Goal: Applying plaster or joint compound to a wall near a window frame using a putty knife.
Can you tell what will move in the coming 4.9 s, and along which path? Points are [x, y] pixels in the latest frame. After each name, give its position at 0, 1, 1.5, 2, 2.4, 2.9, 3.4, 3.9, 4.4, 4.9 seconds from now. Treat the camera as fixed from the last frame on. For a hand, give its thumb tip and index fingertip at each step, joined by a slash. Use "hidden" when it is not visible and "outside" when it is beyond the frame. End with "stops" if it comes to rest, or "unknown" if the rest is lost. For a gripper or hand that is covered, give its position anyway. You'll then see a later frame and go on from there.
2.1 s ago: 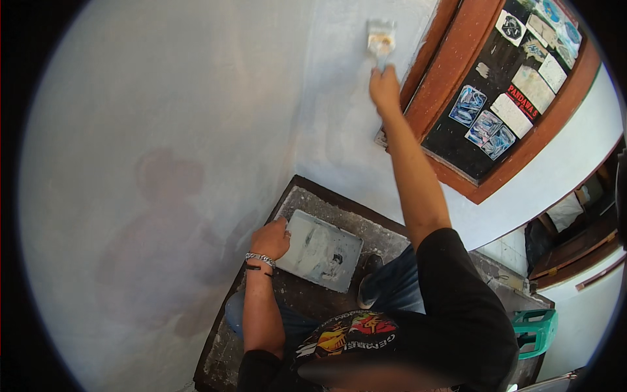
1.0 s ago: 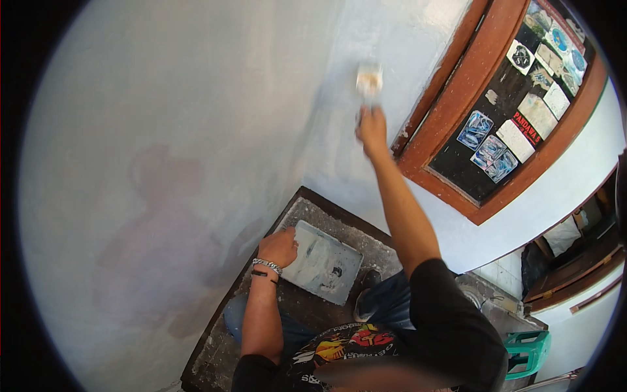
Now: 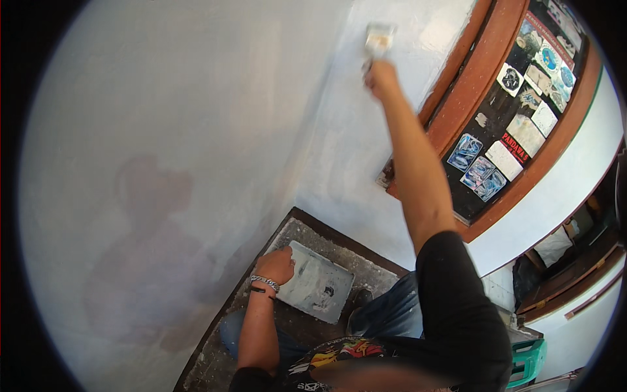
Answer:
paint-covered flat brush: [379, 45] [321, 255] [307, 276] [314, 273] [335, 234] [384, 41] [379, 51] [385, 26] [404, 10] [348, 100]
left hand: [294, 260]/[288, 254] [278, 243]/[273, 234] [282, 248]/[277, 237] [283, 246]/[277, 236] [283, 246]/[277, 236] [290, 244]/[285, 236] [291, 242]/[286, 235] [295, 240]/[290, 234] [299, 245]/[295, 239] [304, 251]/[298, 244]
right hand: [370, 60]/[368, 62] [321, 263]/[318, 257] [308, 276]/[306, 273] [320, 280]/[318, 277] [351, 246]/[351, 233] [397, 35]/[397, 39] [391, 35]/[396, 45] [397, 14]/[405, 27] [402, 11]/[407, 11] [348, 117]/[347, 115]

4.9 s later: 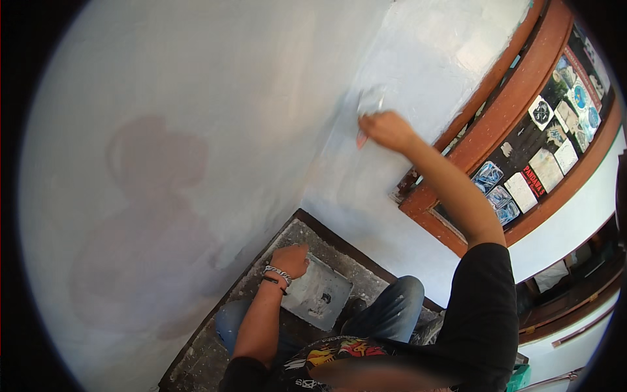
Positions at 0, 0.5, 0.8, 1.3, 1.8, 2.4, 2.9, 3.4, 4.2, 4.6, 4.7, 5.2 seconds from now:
paint-covered flat brush: [369, 108] [399, 26] [359, 130] [370, 97] [308, 272] [309, 288] [330, 290] [349, 192] [351, 147] [322, 211] [326, 209] [347, 213]
left hand: [306, 260]/[300, 252] [306, 264]/[301, 255] [305, 266]/[300, 258] [307, 276]/[302, 268] [270, 264]/[266, 261] [282, 268]/[278, 263] [286, 268]/[280, 262] [287, 270]/[281, 262] [293, 279]/[288, 271] [295, 283]/[290, 274] [295, 284]/[291, 275] [302, 287]/[298, 276]
right hand: [367, 126]/[367, 124] [396, 37]/[401, 33] [355, 150]/[353, 143] [366, 105]/[371, 102] [312, 274]/[312, 267] [310, 291]/[308, 287] [348, 284]/[347, 285] [356, 196]/[358, 191] [353, 165]/[352, 155] [325, 224]/[321, 219] [328, 223]/[325, 217] [349, 226]/[346, 218]

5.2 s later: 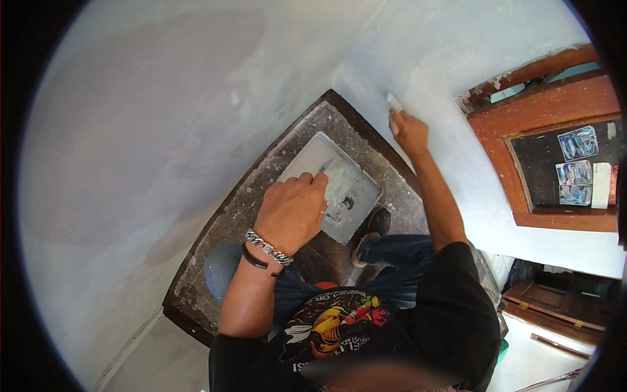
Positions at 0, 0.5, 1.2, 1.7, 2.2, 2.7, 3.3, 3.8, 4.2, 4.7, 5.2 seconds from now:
paint-covered flat brush: [394, 106] [377, 104] [337, 174] [323, 184] [325, 182] [329, 192] [338, 202] [382, 121] [397, 126] [398, 106] [454, 72]
left hand: [320, 203]/[317, 187] [322, 207]/[320, 189] [300, 195]/[298, 183] [289, 187]/[286, 175] [292, 190]/[287, 171] [291, 187]/[285, 169] [296, 185]/[290, 166] [294, 188]/[289, 168] [296, 193]/[292, 174] [294, 194]/[292, 175] [297, 198]/[295, 176]
right hand: [394, 123]/[391, 112] [376, 129]/[373, 121] [351, 183]/[344, 177] [331, 204]/[323, 195] [335, 204]/[333, 193] [340, 202]/[341, 203] [348, 211]/[347, 214] [381, 138]/[376, 139] [400, 133]/[395, 133] [406, 125]/[397, 126] [453, 100]/[446, 96]

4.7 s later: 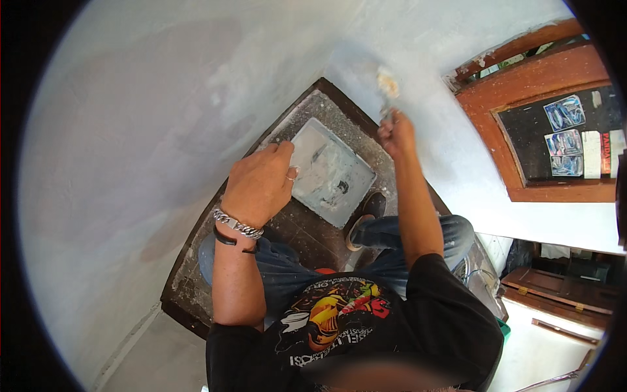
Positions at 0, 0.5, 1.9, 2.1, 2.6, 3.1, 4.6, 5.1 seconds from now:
paint-covered flat brush: [388, 88] [440, 53] [347, 88] [343, 99] [342, 102] [356, 104] [353, 114] [363, 113]
right hand: [396, 106]/[388, 108] [440, 78]/[433, 75] [348, 99]/[344, 99] [347, 111]/[344, 113] [345, 113]/[343, 114] [361, 114]/[357, 114] [355, 128]/[353, 130] [366, 124]/[362, 124]

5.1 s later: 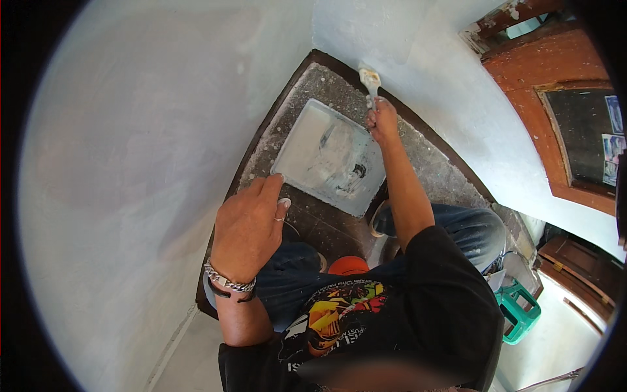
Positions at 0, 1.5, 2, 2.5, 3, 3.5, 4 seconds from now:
paint-covered flat brush: [370, 82] [368, 70] [394, 76] [386, 71] [388, 39] [375, 46] [383, 95]
left hand: [278, 204]/[277, 180] [277, 209]/[276, 185] [282, 211]/[279, 189] [280, 212]/[279, 190] [273, 219]/[271, 198] [280, 214]/[278, 192] [280, 208]/[280, 187]
right hand: [377, 96]/[372, 96] [373, 87]/[368, 91] [390, 97]/[385, 99] [389, 82]/[386, 83] [385, 71]/[378, 70] [377, 65]/[371, 69] [382, 104]/[377, 106]

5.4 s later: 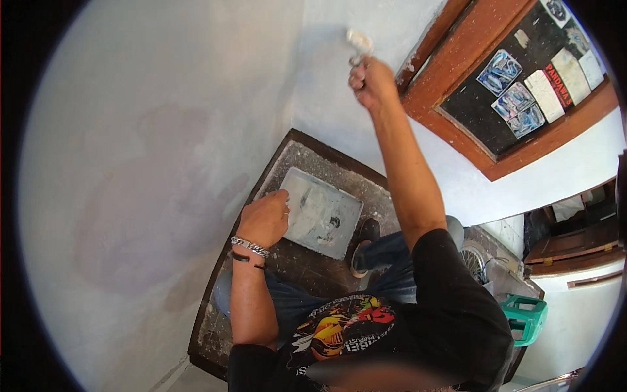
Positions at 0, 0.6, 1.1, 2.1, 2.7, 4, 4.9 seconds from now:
paint-covered flat brush: [360, 45] [328, 55] [362, 74] [302, 223] [300, 225] [375, 108] outside
left hand: [285, 208]/[282, 201] [279, 210]/[275, 203] [281, 202]/[277, 199] [270, 204]/[267, 194] [267, 206]/[263, 203] [278, 197]/[274, 190] [273, 200]/[269, 194]
right hand: [363, 56]/[362, 60] [328, 77]/[327, 84] [373, 91]/[373, 97] [319, 233]/[312, 223] [319, 228]/[311, 222] [384, 123]/[379, 129] [454, 10]/[442, 8]

